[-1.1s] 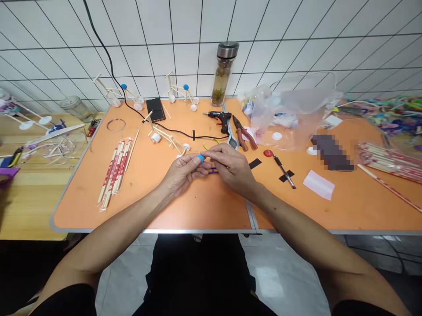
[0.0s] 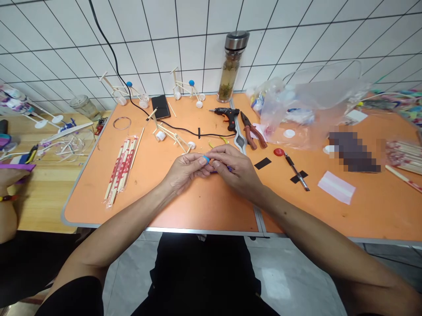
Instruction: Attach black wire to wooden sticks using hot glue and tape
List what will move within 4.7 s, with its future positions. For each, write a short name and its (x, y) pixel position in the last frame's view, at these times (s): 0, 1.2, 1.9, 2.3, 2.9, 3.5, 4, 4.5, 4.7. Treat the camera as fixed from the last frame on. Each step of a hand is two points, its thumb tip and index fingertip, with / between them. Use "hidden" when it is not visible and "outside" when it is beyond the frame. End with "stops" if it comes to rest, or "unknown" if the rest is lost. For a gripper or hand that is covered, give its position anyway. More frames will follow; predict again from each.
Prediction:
left hand: (210, 157)/(209, 161) (209, 158)/(213, 161) (211, 159)/(214, 159) (210, 158)/(212, 160) (211, 158)/(210, 161) (208, 155)/(205, 157) (204, 149)/(207, 157) (207, 153)/(206, 159) (206, 153)/(206, 158)
right hand: (214, 161)/(202, 157) (207, 165)/(209, 157) (210, 161)/(209, 156) (208, 162)/(207, 156) (207, 163)/(207, 157) (204, 163)/(201, 155) (202, 159)/(199, 153) stops

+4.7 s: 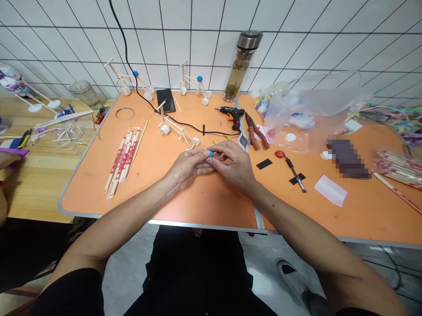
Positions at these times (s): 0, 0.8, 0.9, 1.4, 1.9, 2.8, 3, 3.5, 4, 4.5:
small blue cap: (211, 154) (211, 143) (206, 136) (188, 124) stops
left hand: (213, 149)/(212, 155) (194, 129)/(194, 145) (179, 125)/(181, 138) (181, 133)/(179, 133) (182, 134)/(179, 133) (181, 133)/(179, 132) (181, 133)/(179, 132) (183, 133)/(181, 132) (186, 136)/(185, 131) (187, 135)/(187, 129)
right hand: (207, 157)/(206, 150) (208, 146)/(207, 142) (202, 139)/(204, 133) (184, 126)/(189, 123) stops

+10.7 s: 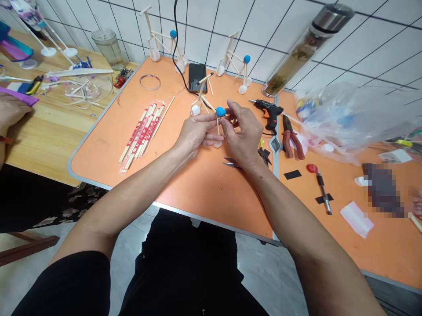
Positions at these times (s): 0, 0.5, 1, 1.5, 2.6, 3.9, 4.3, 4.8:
small blue cap: (220, 111) (220, 112) (221, 111) (220, 111) (222, 113) (219, 110) (223, 110) (249, 76)
wooden stick tricycle with white wheels: (208, 106) (209, 106) (209, 106) (209, 106) (210, 107) (208, 107) (212, 106) (233, 74)
left hand: (219, 122)/(222, 113) (221, 120)/(222, 114) (221, 121)/(223, 114) (223, 121)/(223, 115) (223, 122)/(223, 116) (201, 102)/(202, 97) (203, 101)/(205, 97) (222, 72)/(222, 70)
right hand: (222, 121)/(223, 102) (222, 119)/(217, 108) (221, 116)/(217, 106) (221, 116)/(216, 107) (222, 118)/(221, 106) (213, 126)/(215, 128) (217, 123)/(222, 128) (237, 95)/(238, 99)

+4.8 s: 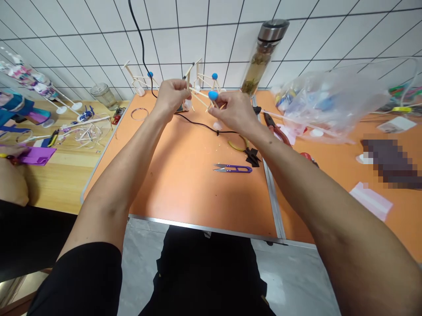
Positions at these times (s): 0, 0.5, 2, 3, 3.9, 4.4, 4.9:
small blue cap: (213, 96) (220, 87) (210, 87) stops
wooden stick tricycle with white wheels: (200, 97) (208, 89) (202, 92) stops
left hand: (193, 96)/(192, 95) (199, 89)/(203, 86) (185, 101)/(186, 98) (193, 140)/(189, 153) stops
right hand: (211, 110)/(213, 113) (215, 99)/(223, 100) (234, 99)/(234, 97) (270, 139)/(261, 135) (267, 140)/(257, 137) (265, 142)/(256, 139) (263, 142)/(254, 140)

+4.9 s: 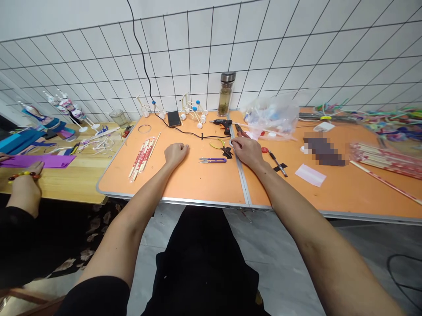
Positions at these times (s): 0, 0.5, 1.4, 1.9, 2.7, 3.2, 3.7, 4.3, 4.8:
left hand: (186, 146)/(183, 154) (189, 144)/(186, 152) (206, 154)/(206, 158) (213, 162)/(211, 163) (192, 152)/(205, 150) (182, 130)/(187, 131) (176, 130)/(181, 131) (213, 154)/(215, 152) (208, 157)/(208, 156)
right hand: (235, 143)/(229, 142) (232, 143)/(226, 143) (217, 162)/(219, 163) (215, 162)/(217, 164) (215, 160)/(215, 163) (214, 164)/(213, 166) (214, 164)/(213, 166) (214, 158)/(213, 159) (213, 157)/(210, 154)

